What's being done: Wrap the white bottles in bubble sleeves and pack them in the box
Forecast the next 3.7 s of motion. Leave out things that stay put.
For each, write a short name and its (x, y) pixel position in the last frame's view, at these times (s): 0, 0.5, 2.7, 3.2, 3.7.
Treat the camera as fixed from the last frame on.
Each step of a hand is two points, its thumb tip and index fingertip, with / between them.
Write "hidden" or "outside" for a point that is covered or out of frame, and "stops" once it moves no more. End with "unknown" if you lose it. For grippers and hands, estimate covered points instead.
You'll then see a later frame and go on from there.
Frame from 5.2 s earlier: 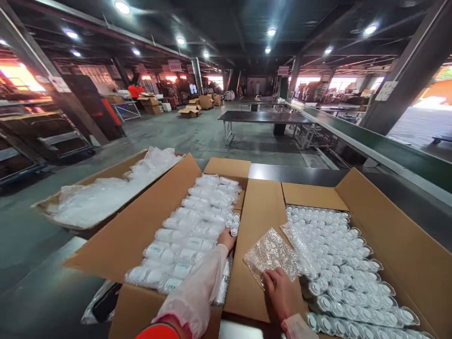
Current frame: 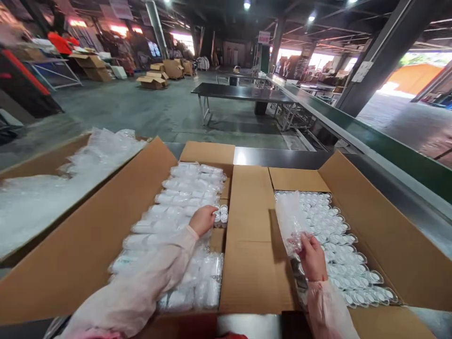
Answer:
white bottle: (218, 216) (215, 217) (226, 295) (242, 311) (221, 309)
bubble sleeve: (290, 221) (259, 250) (243, 282) (236, 278) (223, 290)
left hand: (214, 214)/(216, 208) (215, 221)/(213, 212) (245, 298)/(250, 285) (177, 295)/(191, 250) outside/(218, 307)
right hand: (297, 235)/(293, 234) (272, 282)/(274, 270) (221, 315)/(223, 283) (244, 311)/(242, 303) (235, 319)/(231, 316)

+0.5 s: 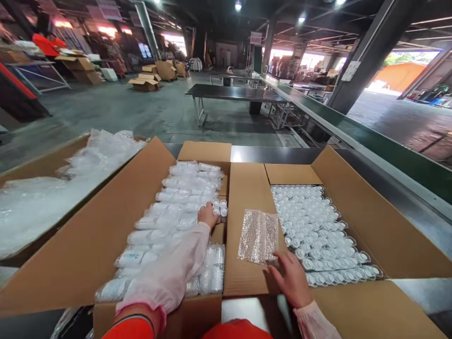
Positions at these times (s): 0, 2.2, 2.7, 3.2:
white bottle: (215, 210) (230, 273) (245, 285) (226, 283)
bubble sleeve: (258, 236) (245, 262) (238, 259) (228, 269)
left hand: (216, 214)/(213, 206) (247, 274)/(251, 264) (188, 267)/(197, 233) (216, 309)/(223, 283)
right hand: (271, 263)/(272, 253) (227, 289)/(227, 263) (247, 283)/(245, 280) (239, 289)/(236, 290)

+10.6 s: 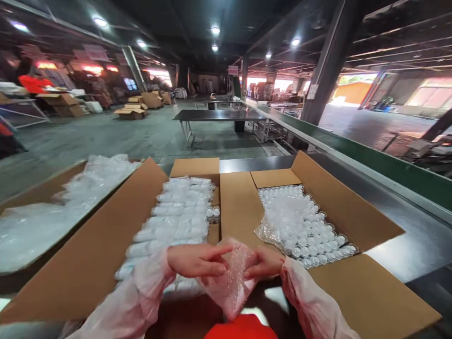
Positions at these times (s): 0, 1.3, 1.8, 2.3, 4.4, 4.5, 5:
white bottle: (237, 273) (227, 247) (181, 206) hidden hidden hidden hidden
bubble sleeve: (232, 278) (227, 245) (181, 206) hidden hidden hidden hidden
white bottle: (210, 214) (210, 214) (210, 214) (209, 214) (242, 269) (243, 279) (236, 276)
bubble sleeve: hidden (269, 182) (270, 177) (271, 173) (233, 268) (231, 281) (223, 260)
left hand: (200, 254)/(207, 235) (211, 258)/(217, 243) (179, 206)/(184, 202) (208, 212)/(209, 206) unknown
right hand: (246, 275)/(246, 273) (236, 230)/(238, 240) unknown

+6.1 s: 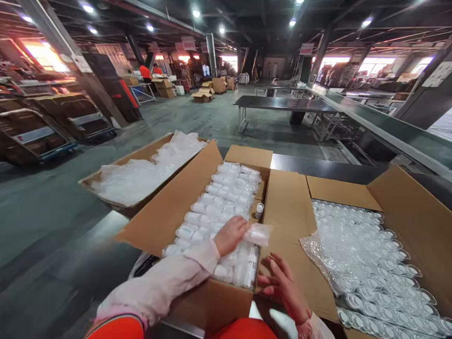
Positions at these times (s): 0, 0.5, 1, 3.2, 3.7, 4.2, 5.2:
white bottle: (257, 234) (239, 207) hidden hidden hidden hidden hidden
bubble sleeve: (257, 234) (239, 207) hidden hidden hidden hidden hidden
white bottle: (260, 210) (260, 210) (261, 206) (284, 265) (273, 273) (265, 298) (268, 294)
bubble sleeve: (325, 264) (325, 264) (325, 264) (300, 261) (279, 261) (259, 308) (266, 284)
left hand: (243, 234)/(250, 228) (240, 208)/(240, 208) (264, 210)/(262, 204) (286, 277)/(293, 279) unknown
right hand: (271, 262)/(269, 257) (308, 275)/(304, 274) (356, 263)/(348, 252) (286, 294)/(278, 281) (264, 302)/(254, 289) (281, 329)/(269, 290) (276, 309)/(271, 283)

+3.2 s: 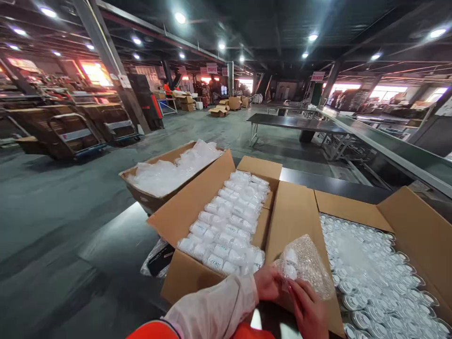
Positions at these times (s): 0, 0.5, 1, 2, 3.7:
white bottle: (290, 266) (280, 272) (272, 293) (275, 288) hidden
bubble sleeve: (305, 266) (285, 264) (265, 305) (273, 282) hidden
right hand: (292, 291)/(284, 279) (271, 295)/(262, 282) (285, 321)/(275, 287) (282, 299)/(277, 279) unknown

